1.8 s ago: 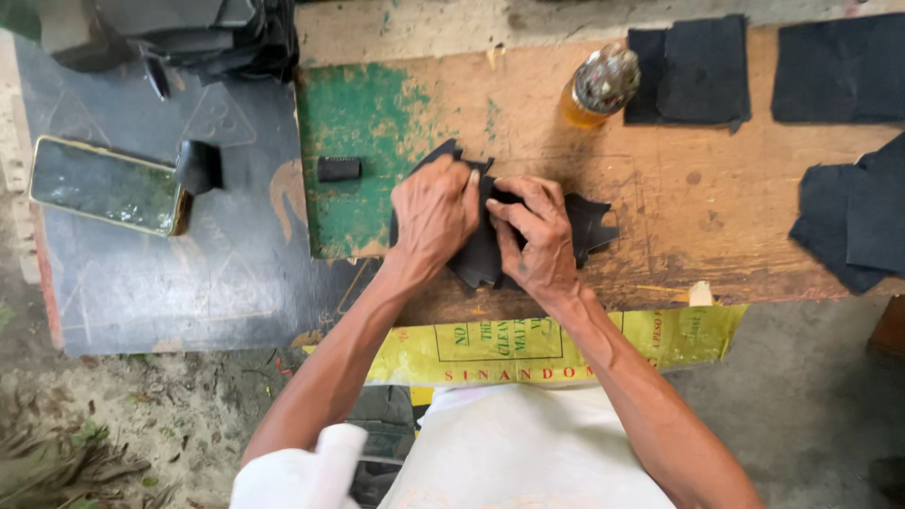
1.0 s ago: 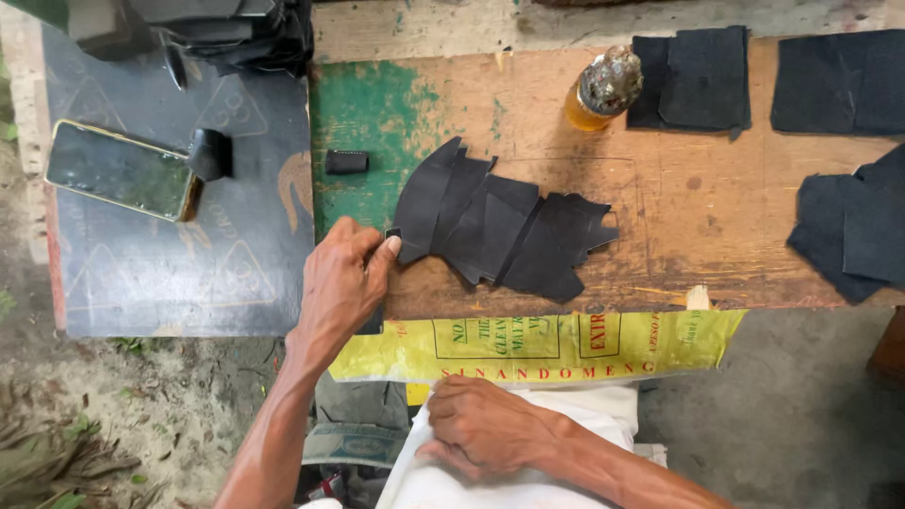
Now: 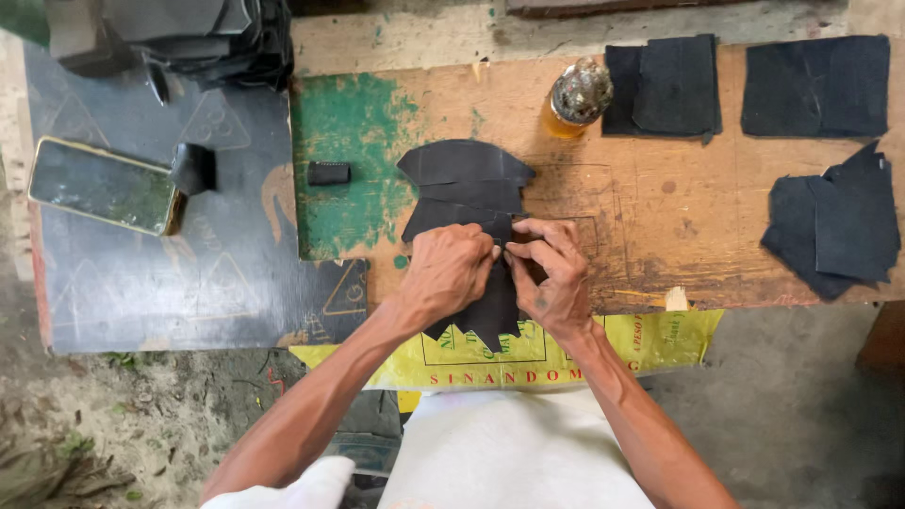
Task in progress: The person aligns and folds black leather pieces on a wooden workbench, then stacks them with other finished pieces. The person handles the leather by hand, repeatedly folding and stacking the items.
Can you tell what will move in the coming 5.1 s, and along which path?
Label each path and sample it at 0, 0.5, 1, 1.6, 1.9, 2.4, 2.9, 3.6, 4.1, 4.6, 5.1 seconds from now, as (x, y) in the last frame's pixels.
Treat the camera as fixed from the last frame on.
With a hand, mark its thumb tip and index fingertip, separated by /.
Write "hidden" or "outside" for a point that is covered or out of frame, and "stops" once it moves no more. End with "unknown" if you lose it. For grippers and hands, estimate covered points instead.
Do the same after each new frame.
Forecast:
jagged black leather patchwork piece: (471, 233) (471, 233) (477, 240) (510, 264) (496, 263) (493, 228) (500, 238) (499, 236) (508, 237) stops
small black leather scrap: hidden hidden hidden (443, 236) (409, 253) (423, 214) hidden hidden hidden hidden hidden
left hand: (499, 235)/(486, 243) (487, 257)/(475, 264) (450, 162)/(438, 163) (445, 246)/(425, 256) (412, 262)/(399, 264) (427, 234)/(412, 243) (464, 252)/(445, 266) (420, 295)/(414, 298) (438, 248)/(422, 265) (440, 253)/(424, 265) (438, 233)/(425, 245)
right hand: (511, 253)/(513, 244) (512, 254)/(515, 244) (534, 243)/(532, 226) (478, 250)/(482, 236) (479, 247)/(473, 231) (502, 213)/(498, 183) (490, 235)/(491, 228) (487, 237)/(488, 228) (461, 253)/(463, 245) stops

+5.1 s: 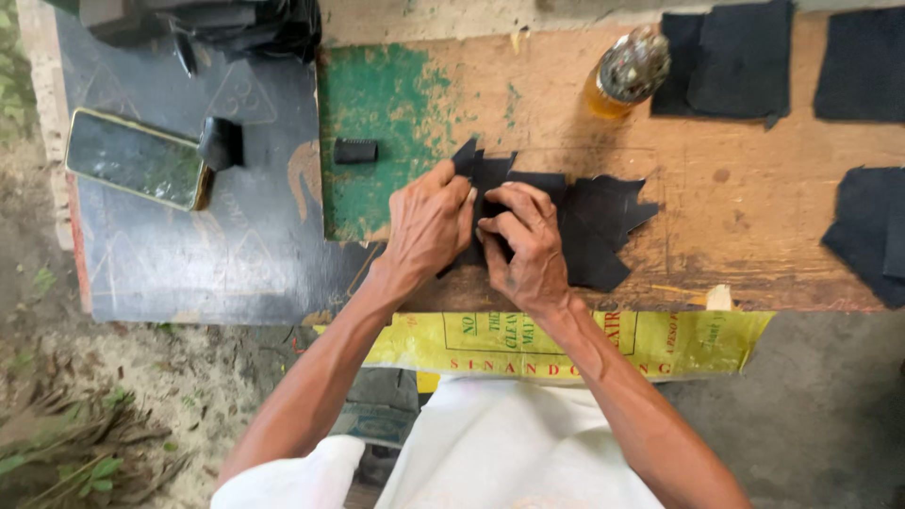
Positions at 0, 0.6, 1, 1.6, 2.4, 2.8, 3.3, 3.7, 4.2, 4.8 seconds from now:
jagged black leather patchwork piece: (537, 223) (538, 221) (540, 222) (524, 219) (518, 213) (517, 217) (522, 212) (525, 212) (530, 208) (545, 198)
small black leather scrap: hidden hidden hidden (377, 223) (421, 169) (446, 139) (361, 173) stops
left hand: (464, 215)/(450, 227) (475, 205)/(463, 212) (468, 219)/(451, 230) (383, 228)/(368, 239) (529, 255)/(513, 260) (439, 143)/(421, 165) (387, 230)/(377, 202) (455, 223)/(437, 189) (471, 223)/(459, 193) (488, 196)/(495, 172)
right hand: (485, 237)/(486, 227) (488, 233)/(490, 225) (490, 235)/(492, 227) (450, 435)/(454, 426) (591, 267)/(593, 258) (605, 263)/(602, 252) (579, 262)/(579, 237) (551, 254)/(547, 207) (554, 251)/(539, 187) (569, 230)/(546, 171)

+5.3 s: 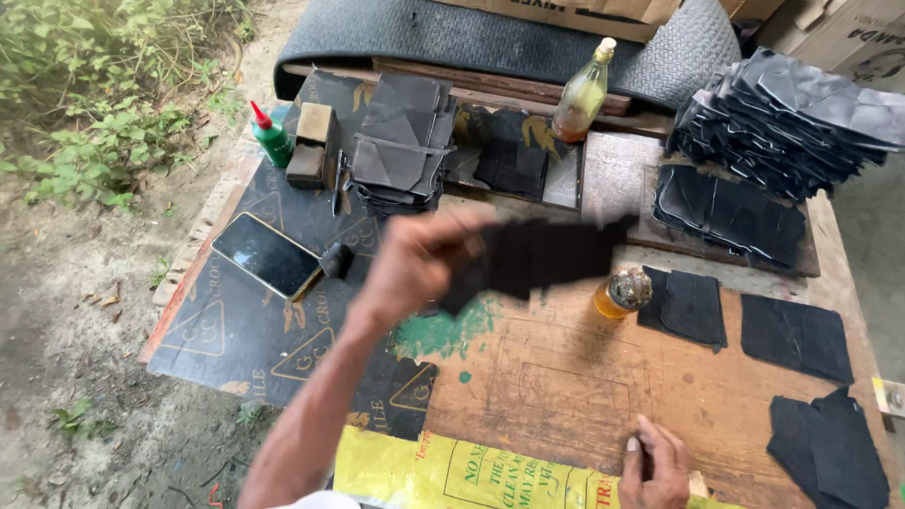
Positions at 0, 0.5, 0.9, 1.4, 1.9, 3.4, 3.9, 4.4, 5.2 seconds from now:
jagged black leather patchwork piece: (530, 257) (396, 130) (391, 130) (465, 243) (489, 271) stops
rectangular black leather patchwork panel: hidden hidden hidden (400, 132) (405, 137) (515, 396) (514, 389) stops
left hand: (470, 248)/(493, 221) (382, 146)/(374, 135) (376, 160)/(367, 145) (415, 234)/(415, 201) (396, 139)/(362, 100) (522, 426)/(515, 396) (528, 422)/(511, 390) (522, 421)/(515, 402) (521, 420)/(517, 408)
right hand: (636, 430)/(644, 407) (631, 434)/(625, 408) (626, 443)/(621, 417) (628, 447)/(619, 417) (634, 455)/(624, 423) (557, 426)/(562, 389) (550, 427)/(561, 384) (544, 432)/(554, 381) (540, 430)/(547, 382)

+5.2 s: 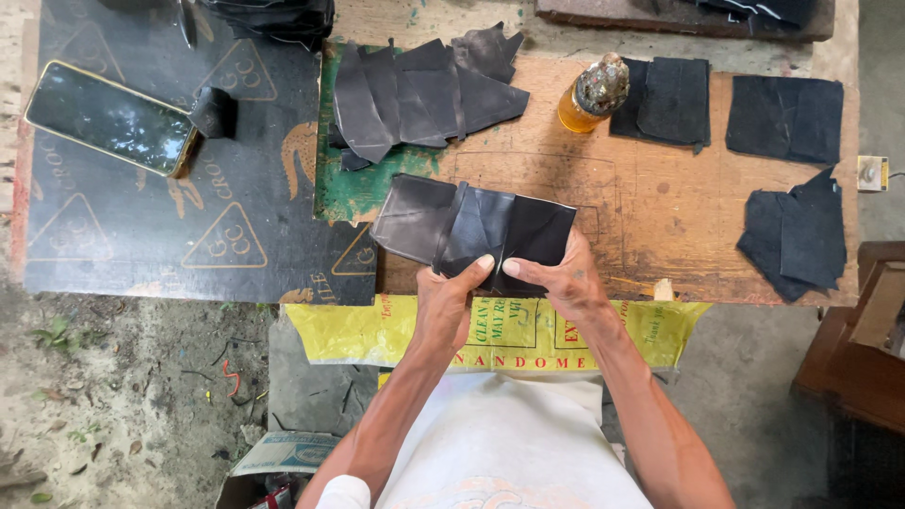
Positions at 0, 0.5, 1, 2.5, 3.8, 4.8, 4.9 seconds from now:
jagged black leather patchwork piece: (423, 95) (423, 95) (423, 95) (426, 94) outside outside outside
rectangular black leather patchwork panel: (474, 233) (471, 236) (469, 236) (584, 244) (593, 245) (506, 210) (503, 210)
small black leather roll: hidden hidden hidden hidden (380, 143) (362, 113) (341, 87)
left hand: (489, 261)/(483, 250) (495, 266)/(477, 244) (485, 262)/(473, 239) (453, 110)/(444, 20) outside (347, 142)/(329, 118) (358, 175)/(335, 158)
right hand: (507, 268)/(511, 219) (503, 266)/(508, 229) (508, 270)/(515, 230) (612, 277)/(616, 242) (615, 248)/(627, 208) (547, 235)/(557, 192) (550, 234)/(566, 189)

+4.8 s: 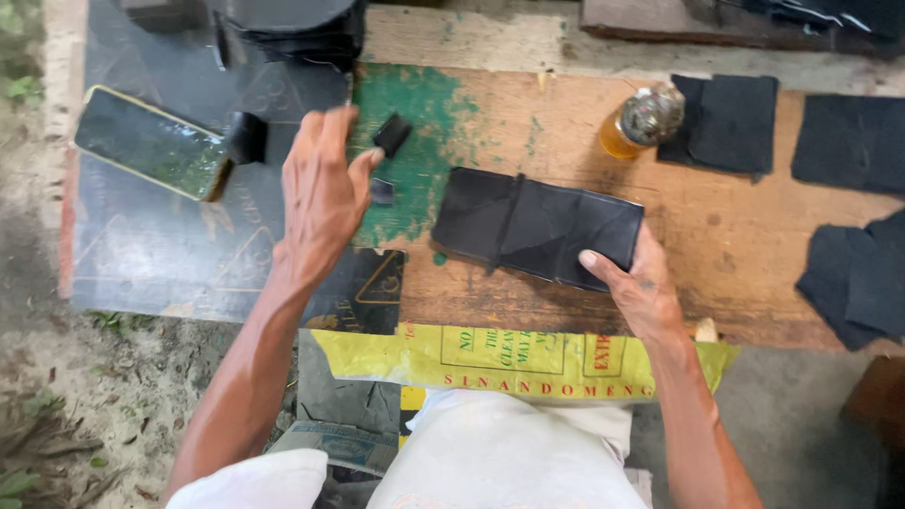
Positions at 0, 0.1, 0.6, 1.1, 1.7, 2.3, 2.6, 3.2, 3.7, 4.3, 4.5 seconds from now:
jagged black leather patchwork piece: (287, 14) (287, 14) (287, 14) (287, 14) (287, 14) (287, 14) (287, 14) outside (537, 210) (569, 230) (566, 221)
rectangular black leather patchwork panel: (537, 229) (535, 229) (522, 229) (516, 230) (512, 230) (525, 229) (534, 231) (478, 239) stops
small black leather scrap: (380, 191) (380, 187) hidden hidden hidden hidden hidden (431, 238) stops
small black leather roll: (392, 134) (371, 108) stops
left hand: (376, 156)/(359, 132) (387, 188)/(365, 171) (549, 214)/(541, 210) (544, 228)/(526, 232) (539, 237)/(528, 237) (445, 257)/(431, 258) (419, 209)/(402, 186) outside outside outside outside
right hand: (580, 255)/(594, 210) (584, 255)/(604, 207) (568, 245)/(571, 235) (557, 248)/(564, 238) (563, 243)/(567, 233) (570, 241)/(573, 228) (515, 222)/(510, 204) (365, 13)/(389, 22) (609, 232)/(648, 207) (610, 266)/(648, 209) (605, 263)/(633, 221)

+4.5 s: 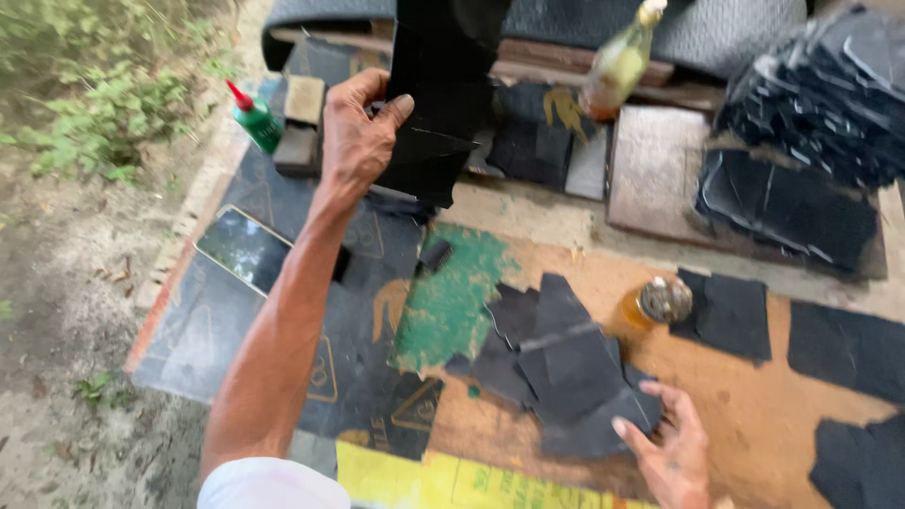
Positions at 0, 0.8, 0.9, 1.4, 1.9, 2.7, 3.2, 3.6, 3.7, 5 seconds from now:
jagged black leather patchwork piece: (583, 370) (677, 445) stops
black leather patchwork piece with pointed end: (436, 92) (523, 332) (523, 332) (484, 314) (472, 317) (471, 317) (476, 320) (487, 320) stops
small black leather scrap: (458, 366) (449, 362) (447, 360) (489, 365) hidden hidden hidden hidden hidden hidden
left hand: (424, 105)/(418, 87) (447, 357)/(429, 348) (449, 360)/(432, 355) (480, 371)/(479, 367) (514, 355)/(498, 358) (529, 326)/(512, 332) (478, 349)/(454, 355) (446, 331)/(421, 340) (449, 322)/(421, 330) (447, 328)/(427, 338)
right hand: (618, 420)/(644, 381) (610, 434)/(624, 399) (536, 407)/(557, 359) (555, 383)/(562, 353) (537, 376)/(542, 363) (531, 380)/(535, 366) (532, 371)/(534, 359) (492, 340)/(494, 328) (486, 336)/(487, 323) (486, 333)/(489, 326)

